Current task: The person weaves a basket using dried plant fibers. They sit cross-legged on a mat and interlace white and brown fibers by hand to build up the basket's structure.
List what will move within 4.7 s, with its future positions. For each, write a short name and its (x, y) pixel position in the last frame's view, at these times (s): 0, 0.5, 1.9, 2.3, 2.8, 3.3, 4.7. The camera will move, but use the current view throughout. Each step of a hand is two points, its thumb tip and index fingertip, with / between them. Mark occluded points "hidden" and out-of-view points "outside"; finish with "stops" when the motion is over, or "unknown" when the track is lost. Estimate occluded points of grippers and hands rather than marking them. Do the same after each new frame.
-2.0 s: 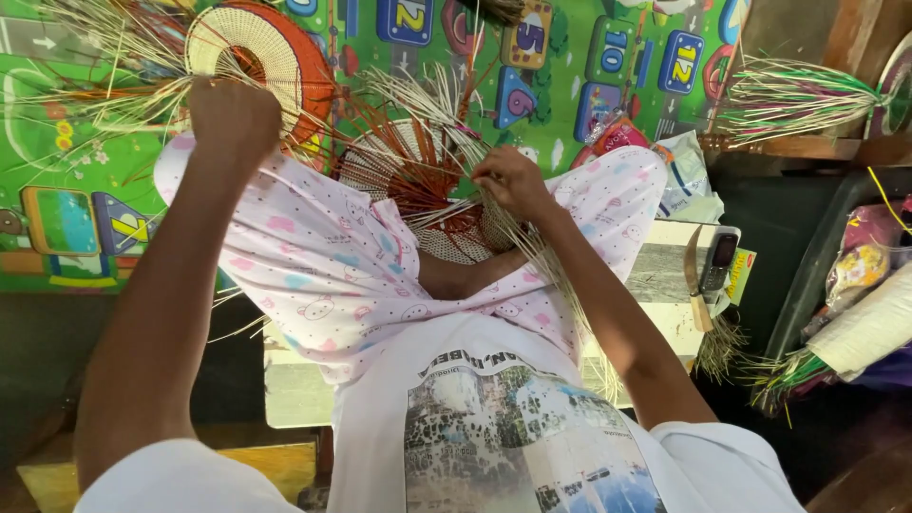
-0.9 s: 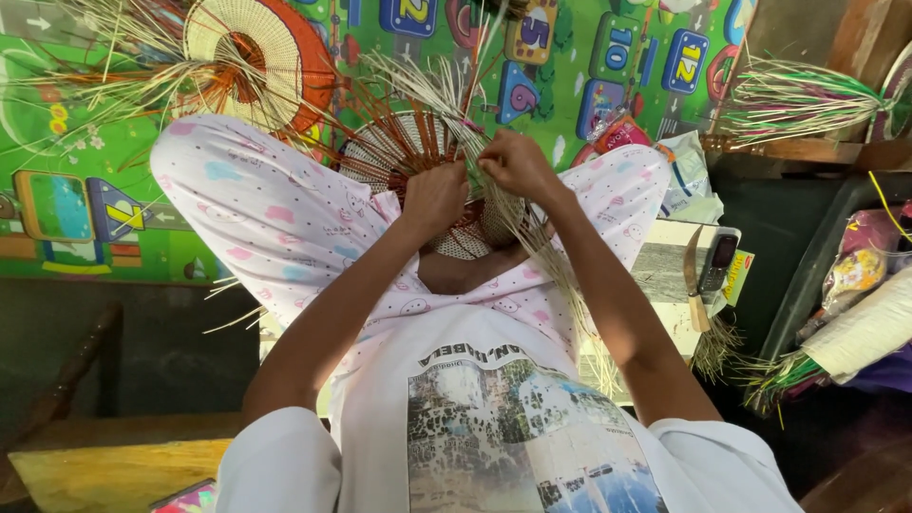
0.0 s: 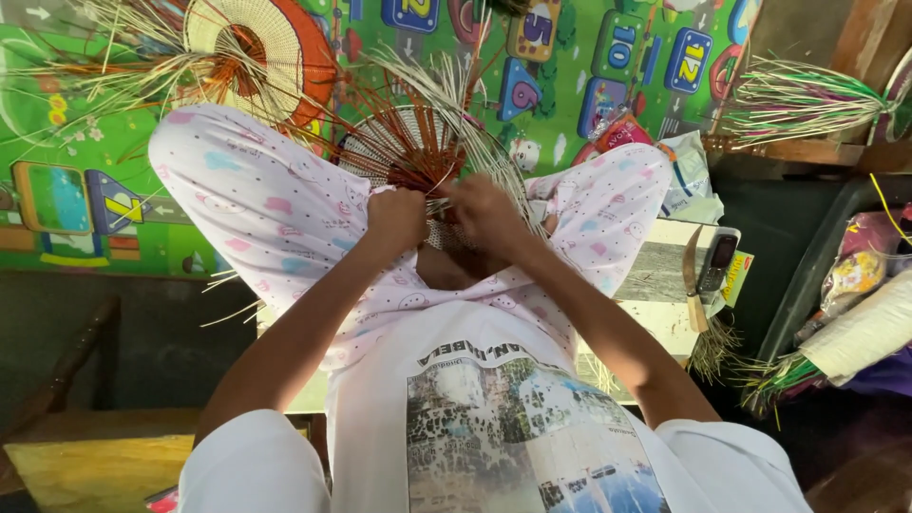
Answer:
partly woven brown and white basket with loose fibers: (432, 177) (435, 179) (443, 189) (451, 187) (458, 183) (448, 182) (443, 173)
left hand: (414, 218)/(412, 220) (354, 173)/(346, 173) (472, 186)/(466, 184) (477, 98)/(479, 115) outside unknown
right hand: (452, 201)/(442, 189) (434, 233)/(427, 213) (479, 144)/(474, 140) (509, 176)/(506, 172) (507, 174)/(507, 166) (514, 158)/(513, 159) (477, 147)/(484, 141)

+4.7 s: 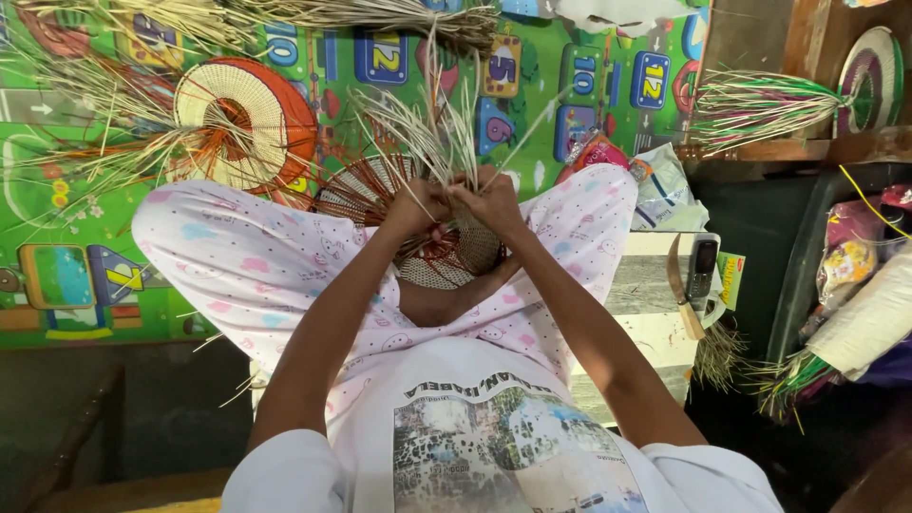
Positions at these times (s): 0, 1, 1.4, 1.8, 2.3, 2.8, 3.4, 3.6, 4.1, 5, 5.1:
left hand: (448, 215)/(452, 213) (445, 203)/(441, 208) (463, 205)/(458, 204) (458, 211)/(454, 210) (461, 215)/(453, 214) (463, 214)/(459, 212) (449, 206)/(447, 209) (455, 201)/(453, 201) (458, 207)/(454, 202) (451, 195)/(449, 196) (453, 194)/(450, 196)
right hand: (449, 195)/(455, 188) (465, 195)/(470, 190) (459, 196)/(466, 190) (464, 203)/(470, 196) (472, 199)/(481, 191) (466, 213)/(472, 207) (473, 195)/(480, 190) (456, 177)/(465, 179) (462, 182)/(470, 176) (468, 193)/(471, 188) (470, 199)/(472, 194)

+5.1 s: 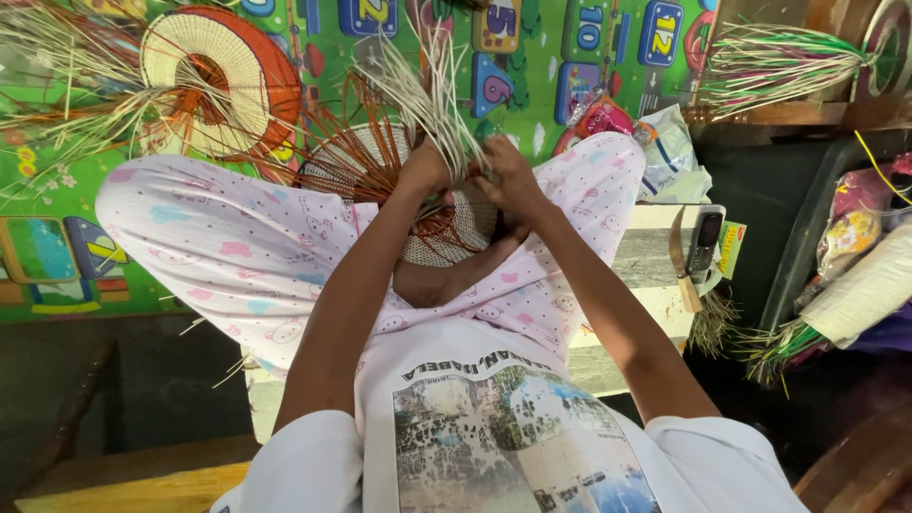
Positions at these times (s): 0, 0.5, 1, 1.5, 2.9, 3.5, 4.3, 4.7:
partly woven brown and white basket with loose fibers: (412, 197) (413, 198) (414, 197) (417, 200) (411, 197) (410, 196) (415, 198) (418, 215)
left hand: (451, 174)/(448, 176) (446, 172)/(444, 177) (450, 169)/(449, 178) (449, 170)/(448, 182) (446, 171)/(440, 167) (445, 172)/(439, 170) (442, 169)/(438, 175) (420, 133)/(415, 133)
right hand: (470, 179)/(472, 174) (465, 164)/(468, 151) (472, 192)/(481, 188) (474, 164)/(477, 161) (469, 153)/(474, 153) (467, 158)/(468, 150) (472, 178)/(472, 165) (479, 201)/(483, 177)

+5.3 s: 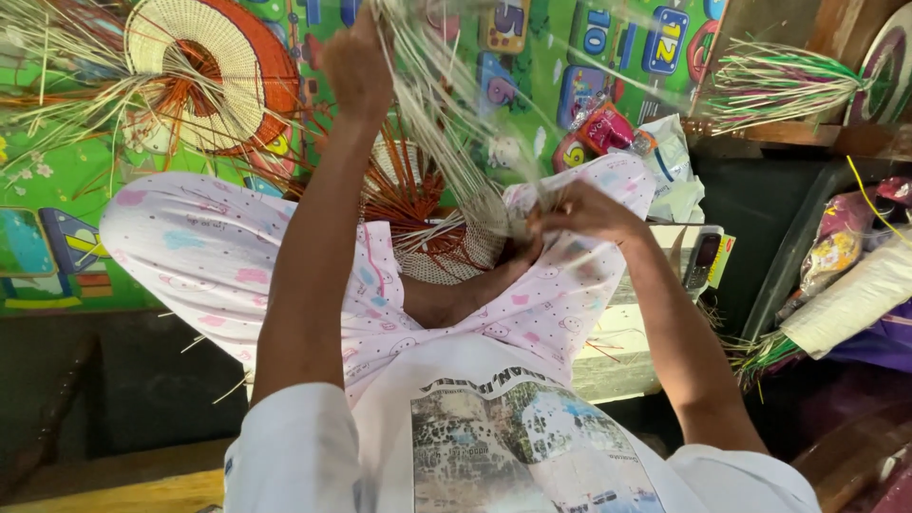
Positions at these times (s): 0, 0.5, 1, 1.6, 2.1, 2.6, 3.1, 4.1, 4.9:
left hand: (373, 14)/(369, 24) outside unknown
right hand: (538, 230)/(548, 233) (575, 249)/(587, 253) (606, 430)/(593, 431) (502, 171)/(500, 168) (497, 155)/(500, 150) (571, 89)/(563, 95) (674, 80)/(646, 66) (498, 193)/(499, 181) (510, 162)/(502, 164)

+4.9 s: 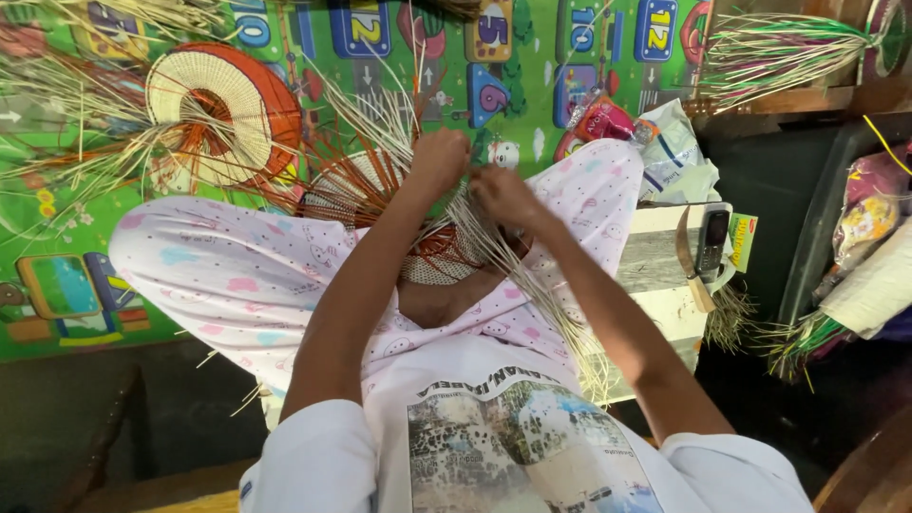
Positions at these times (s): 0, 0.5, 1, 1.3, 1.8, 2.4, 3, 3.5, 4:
partly woven brown and white basket with loose fibers: (413, 215) (403, 213) (397, 216) (399, 221) (396, 226) (398, 239) (392, 231) (403, 240) (415, 244)
left hand: (466, 161)/(461, 160) (456, 184)/(453, 183) (390, 248)/(385, 261) (387, 257)/(383, 262) (387, 264)/(380, 265) (330, 250)/(321, 245) (291, 409)/(277, 406) (383, 364)/(372, 370) (441, 239)/(446, 236)
right hand: (486, 176)/(481, 179) (465, 185)/(460, 174) (448, 189)/(447, 183) (446, 191)/(444, 183) (454, 188)/(459, 179) (401, 289)/(395, 281) (404, 282)/(386, 270) (452, 247)/(457, 235) (464, 240)/(468, 235)

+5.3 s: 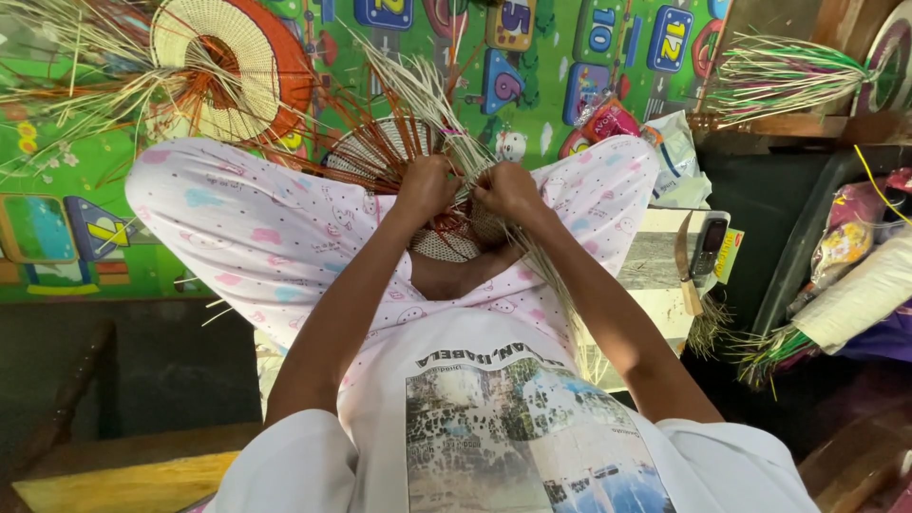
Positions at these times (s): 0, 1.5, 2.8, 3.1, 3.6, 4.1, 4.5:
right hand: (476, 197)/(478, 201) (461, 151)/(466, 145) (484, 192)/(499, 198) (465, 140)/(467, 141) (479, 187)/(496, 190) (457, 144)/(470, 152) (474, 172)/(486, 169)

